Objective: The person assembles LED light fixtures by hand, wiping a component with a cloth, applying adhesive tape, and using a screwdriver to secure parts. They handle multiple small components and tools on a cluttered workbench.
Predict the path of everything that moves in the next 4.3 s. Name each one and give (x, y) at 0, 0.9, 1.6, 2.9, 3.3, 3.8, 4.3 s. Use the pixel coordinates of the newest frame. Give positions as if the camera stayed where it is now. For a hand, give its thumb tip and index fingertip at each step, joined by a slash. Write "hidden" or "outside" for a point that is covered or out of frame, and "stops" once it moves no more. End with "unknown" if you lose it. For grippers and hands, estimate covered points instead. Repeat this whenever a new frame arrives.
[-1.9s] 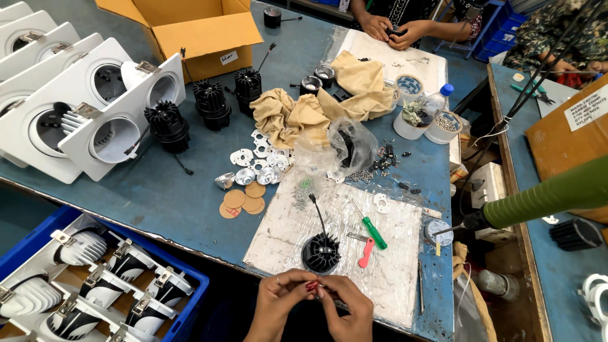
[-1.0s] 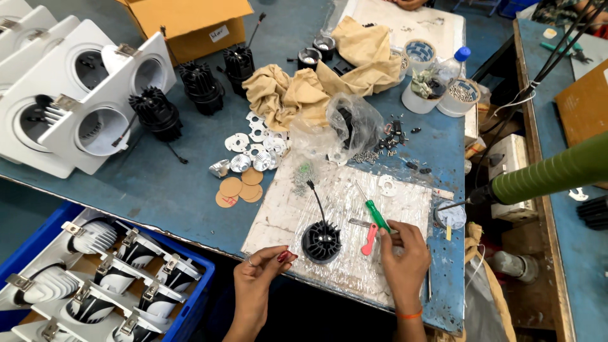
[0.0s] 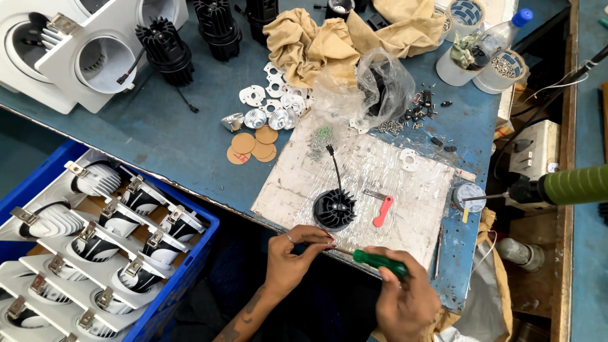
green-handled screwdriver: (372, 259) (369, 258) (369, 249) (341, 227) (336, 227) (332, 219) hidden
left hand: (324, 244)/(323, 234) (335, 250)/(334, 239) (342, 238)/(329, 211) (328, 236)/(334, 198) (327, 234)/(335, 198) (325, 233)/(334, 197) (324, 234)/(334, 205)
right hand: (385, 264)/(392, 251) (375, 255)/(389, 245) (372, 249)/(384, 238) (355, 238)/(347, 208) (336, 238)/(352, 225) (346, 236)/(336, 208) (362, 232)/(352, 214)

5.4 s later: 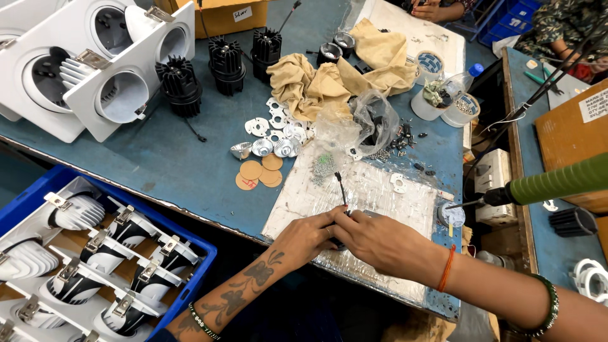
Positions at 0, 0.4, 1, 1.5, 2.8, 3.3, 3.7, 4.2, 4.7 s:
green-handled screwdriver: hidden hidden hidden (422, 210) (378, 232) stops
black finned heat sink with cable: (339, 233) (338, 232) (340, 230) (344, 229) (343, 223) (329, 207) (318, 205) (314, 205) (315, 201)
left hand: (333, 248)/(340, 229) (333, 247)/(342, 228) (335, 249)/(347, 223) (335, 251)/(351, 215) (342, 246)/(341, 195) (332, 234)/(321, 187) (322, 231)/(312, 190) (311, 224)/(306, 195) (316, 227)/(307, 186)
right hand: (361, 245)/(349, 227) (365, 249)/(356, 233) (369, 246)/(367, 237) (424, 219)/(427, 206) (361, 248)/(366, 228) (353, 244)/(358, 231) (356, 246)/(358, 235) (320, 228)/(324, 211) (328, 222)/(342, 206)

